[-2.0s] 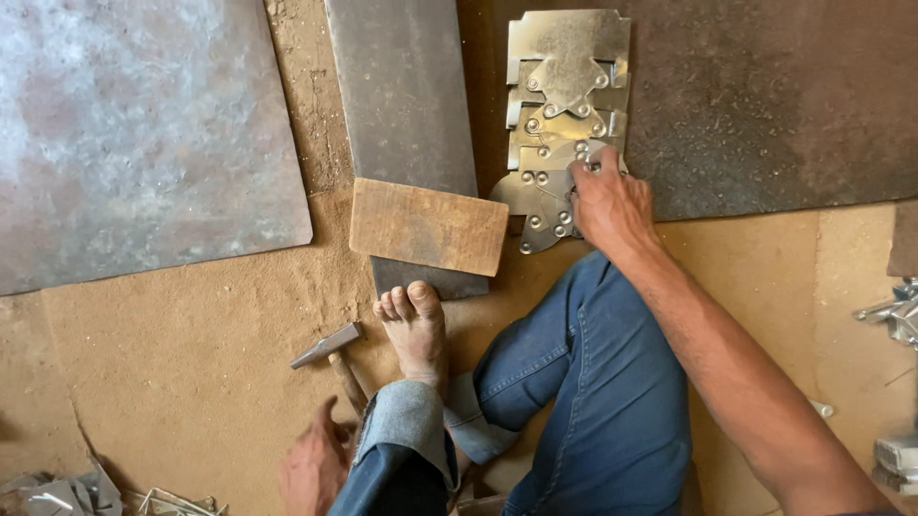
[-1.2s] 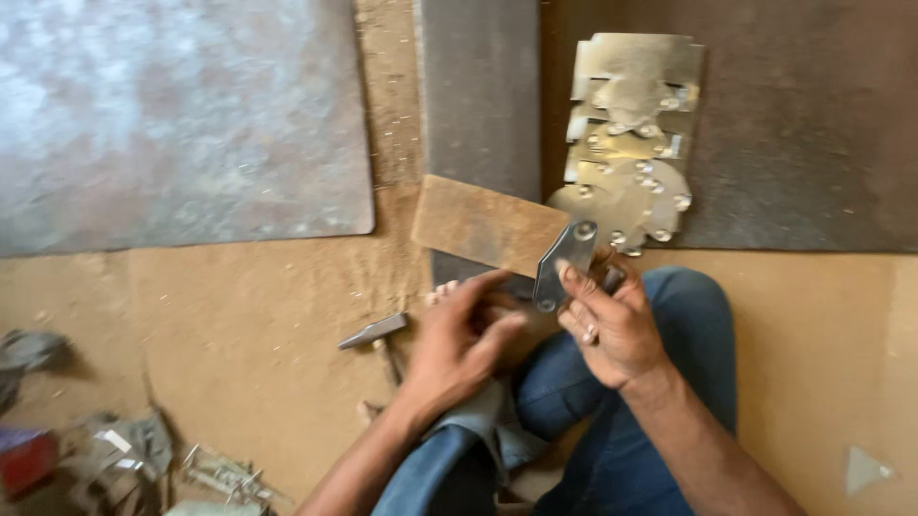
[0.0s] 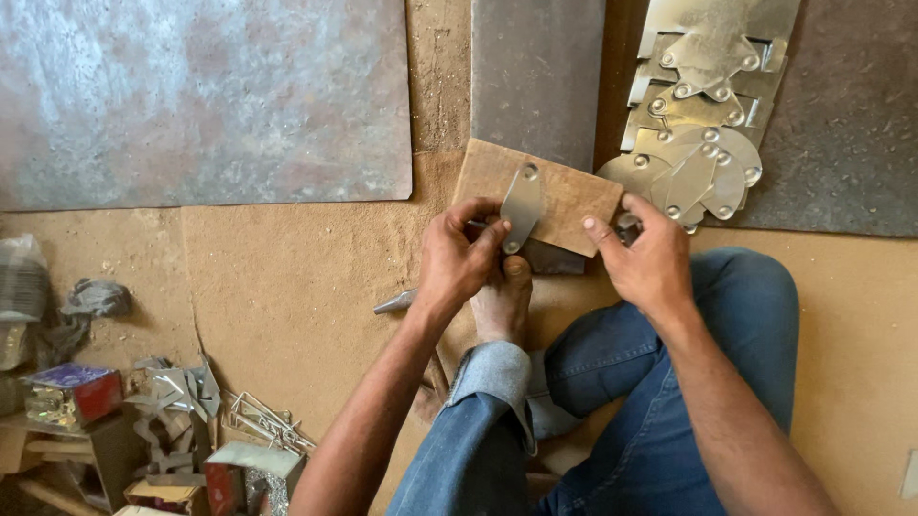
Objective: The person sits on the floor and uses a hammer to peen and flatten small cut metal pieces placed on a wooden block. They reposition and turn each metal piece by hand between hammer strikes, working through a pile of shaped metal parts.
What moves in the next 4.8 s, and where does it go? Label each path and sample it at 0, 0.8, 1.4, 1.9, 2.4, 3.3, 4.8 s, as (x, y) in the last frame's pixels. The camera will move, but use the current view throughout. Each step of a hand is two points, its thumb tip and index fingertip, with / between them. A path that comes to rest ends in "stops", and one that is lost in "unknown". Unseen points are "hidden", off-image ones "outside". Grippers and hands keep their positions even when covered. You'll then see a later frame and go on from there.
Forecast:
wooden-handled hammer: (402, 304) (402, 304) (418, 322) (472, 331) (471, 363) (478, 336) (415, 325)
dark steel punch: (628, 226) (676, 187) (524, 225) hidden hidden hidden (588, 192)
rectangular wooden block: (542, 198) (514, 199) stops
left hand: (502, 223)/(497, 208) (492, 236)/(472, 213) (433, 356)/(425, 332) (437, 375)/(413, 324) (438, 374)/(425, 313) (456, 356)/(439, 289) (432, 359)/(434, 351)
right hand: (588, 213)/(612, 193) (641, 177)/(643, 181) (520, 230)/(514, 225) (533, 241)/(515, 237) (536, 255)/(511, 226) (524, 267)/(509, 233) (551, 209)/(552, 206)

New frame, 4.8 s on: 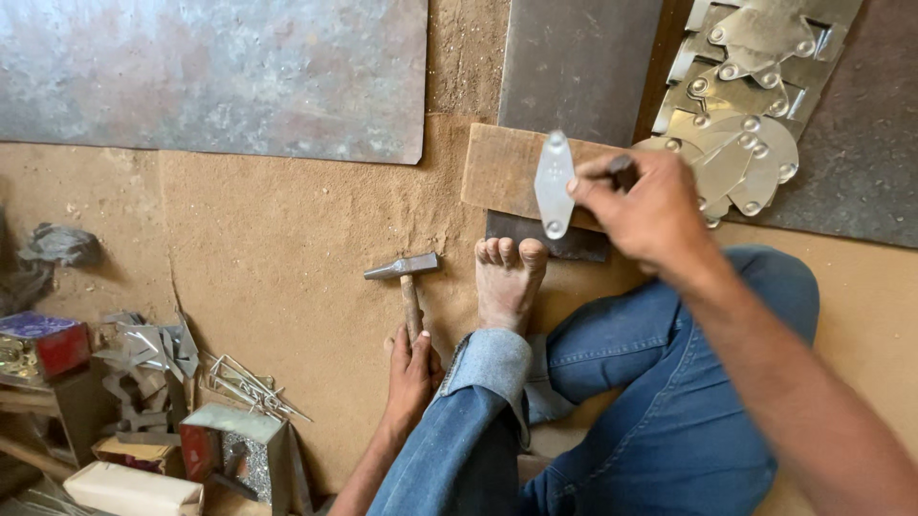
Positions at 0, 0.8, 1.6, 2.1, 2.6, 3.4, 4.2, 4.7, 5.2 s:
wooden-handled hammer: (410, 298) (402, 299) (484, 358) (478, 349) (513, 269) (406, 292) (420, 288) (434, 288) (415, 298)
dark steel punch: (620, 172) (558, 208) hidden hidden hidden (614, 229) outside outside (881, 273)
diamond-shaped metal plate: (555, 185) (566, 176) (566, 176) (566, 176) (566, 176) (566, 176) outside (898, 299) (875, 294)
left hand: (426, 334)/(428, 326) (410, 346)/(387, 307) (431, 339)/(442, 313) (476, 339)/(462, 275) (468, 332)/(464, 279) (421, 340)/(412, 314) (502, 263)/(496, 249) (501, 259)/(505, 254) (443, 325)/(437, 303)
right hand: (577, 187)/(578, 183) (552, 217)/(542, 211) (565, 245)/(541, 217) (559, 234)/(542, 206) (562, 229)/(537, 214) (572, 225)/(567, 213) outside outside (727, 191)/(764, 132)

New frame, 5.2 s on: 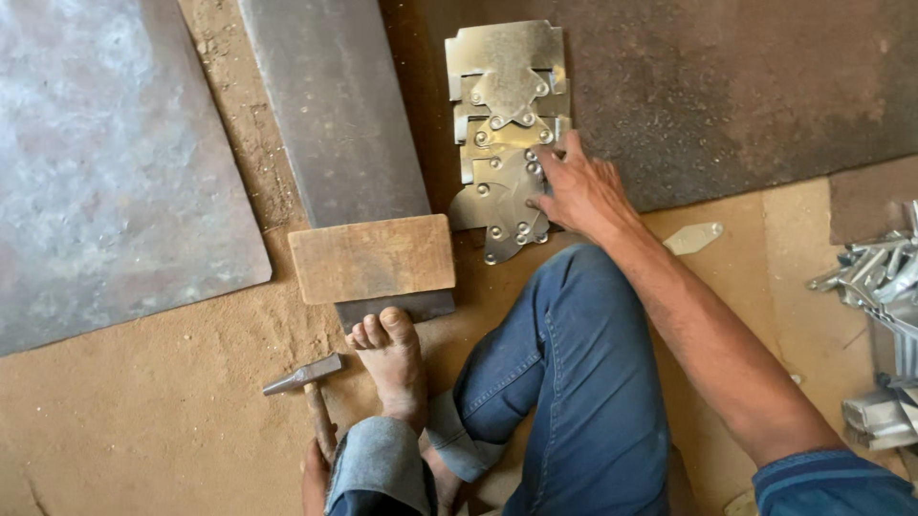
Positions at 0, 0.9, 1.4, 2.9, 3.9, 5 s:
wooden-handled hammer: (316, 400) (322, 401) (320, 400) (352, 335) (338, 428) (296, 400)
dark steel punch: (660, 230) (440, 208) (428, 178) hidden hidden (429, 243)
diamond-shaped metal plate: (534, 193) (360, 280) (311, 273) (311, 273) (311, 273) (369, 273)
left hand: (359, 413)/(345, 394) (349, 439)/(335, 430) (347, 447)/(344, 426) (339, 439)/(299, 376) (301, 458)/(264, 408) (323, 454)/(312, 428)
right hand: (535, 204)/(538, 151) (419, 230)/(424, 222) (394, 199)/(406, 197) (407, 286)/(380, 279) (405, 290)/(368, 279) (399, 259)/(409, 254)

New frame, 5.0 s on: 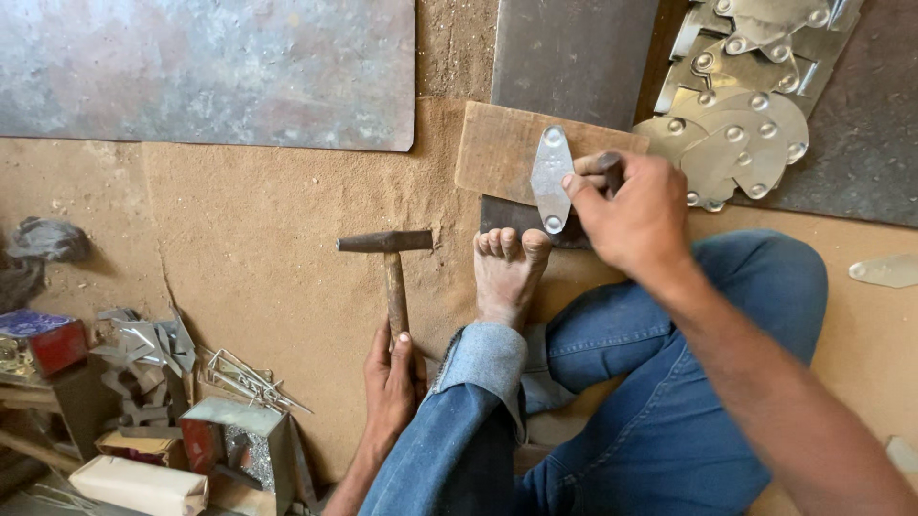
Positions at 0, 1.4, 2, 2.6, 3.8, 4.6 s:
wooden-handled hammer: (394, 280) hidden (536, 251) (491, 323) (446, 271) (477, 284)
dark steel punch: (608, 169) (547, 203) hidden hidden hidden outside
diamond-shaped metal plate: (552, 179) (546, 149) (546, 149) (546, 149) (535, 161) (888, 274)
left hand: (406, 338)/(400, 310) (447, 363)/(427, 304) (443, 335)/(426, 268) (429, 335)/(428, 322) (451, 291)/(438, 270) (496, 238)/(498, 246)
right hand: (567, 176)/(577, 174) (556, 226)/(531, 200) (562, 199)/(528, 186) (553, 204)/(527, 185) (553, 225)/(540, 211) outside

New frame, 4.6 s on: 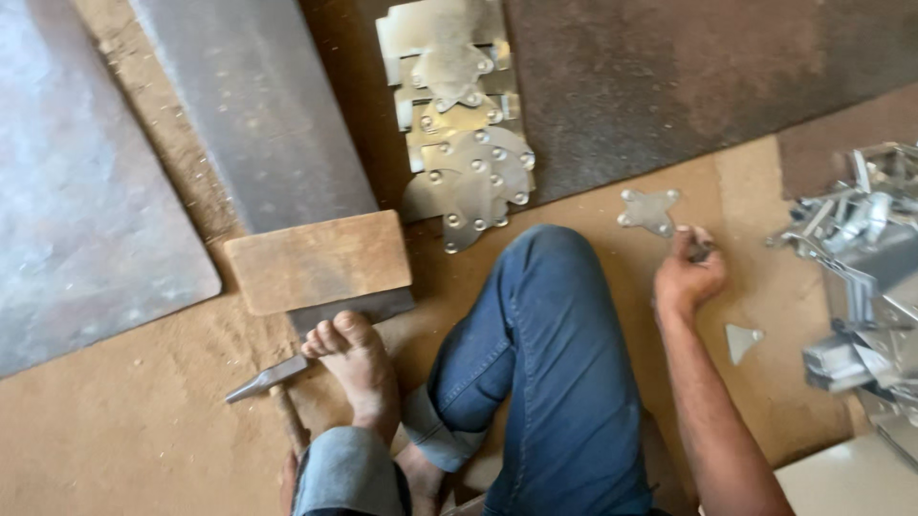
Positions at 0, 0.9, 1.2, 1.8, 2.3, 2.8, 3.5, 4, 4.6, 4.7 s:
wooden-handled hammer: (281, 403) (265, 412) (233, 433) (233, 433) (233, 433) (233, 433) (287, 403) (272, 419) (289, 354) (290, 418)
dark steel punch: (699, 251) (622, 199) (588, 175) (426, 246) (428, 231) (364, 240) (318, 246) hidden hidden hidden
rectangular wooden block: (318, 262) (318, 262) (318, 262) (332, 255) (330, 253) (281, 249) stops
triangular metal plate: hidden (465, 204) (486, 195) (242, 313) (254, 298) (251, 303) (214, 298) stops
left hand: (349, 324)/(352, 331) (362, 326)/(347, 309) (304, 454)/(287, 426) (291, 287)/(285, 268) (303, 273)/(266, 252) (303, 278)/(262, 256) (327, 435)/(307, 418) (285, 469)/(249, 432) (308, 436)/(275, 401) (312, 440)/(282, 407)
right hand: (685, 201)/(684, 204) (481, 194)/(489, 155) (534, 182)/(543, 182) (390, 252)/(411, 215) (394, 246)/(399, 226) (345, 258)/(346, 255) (324, 275)/(320, 266) (357, 281)/(317, 283) (351, 276)/(300, 287) (345, 276)/(297, 285)

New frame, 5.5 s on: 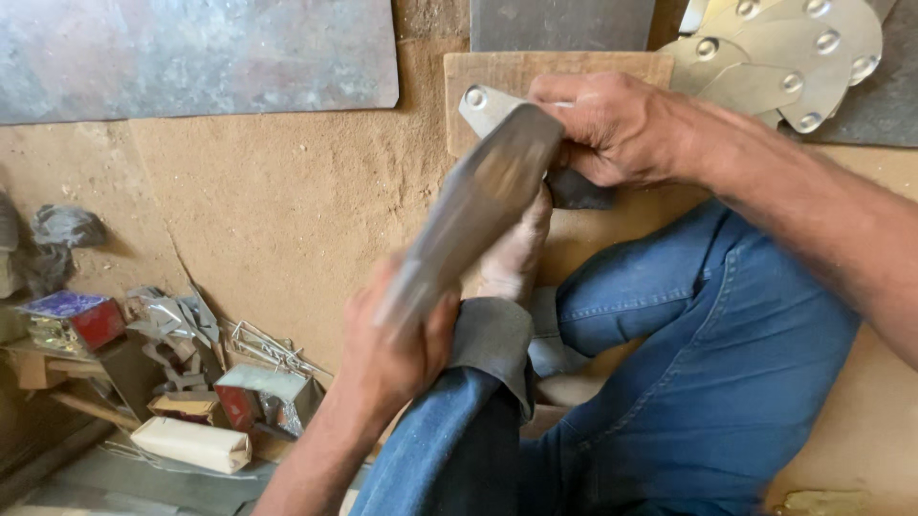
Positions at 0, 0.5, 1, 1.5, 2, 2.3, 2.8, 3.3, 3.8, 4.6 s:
wooden-handled hammer: (462, 222) (443, 266) (463, 189) (465, 193) (465, 197) (475, 190) (440, 192) (474, 211) (429, 255) (453, 188)
left hand: (451, 285)/(431, 255) (453, 279)/(427, 241) (441, 275)/(424, 248) (448, 267)/(416, 227) (448, 265)/(420, 233) (450, 261)/(423, 229) (435, 276)/(406, 232) (442, 298)/(416, 254) (445, 286)/(418, 254) (442, 274)/(423, 244)
right hand: (555, 151)/(512, 133) (555, 152)/(522, 147) (540, 154)/(503, 132) (539, 148)/(513, 133) (530, 145)/(505, 123) (536, 137)/(510, 130) (531, 150)/(519, 126) (542, 167)/(513, 142) (531, 165)/(514, 148) (527, 156)/(516, 140)

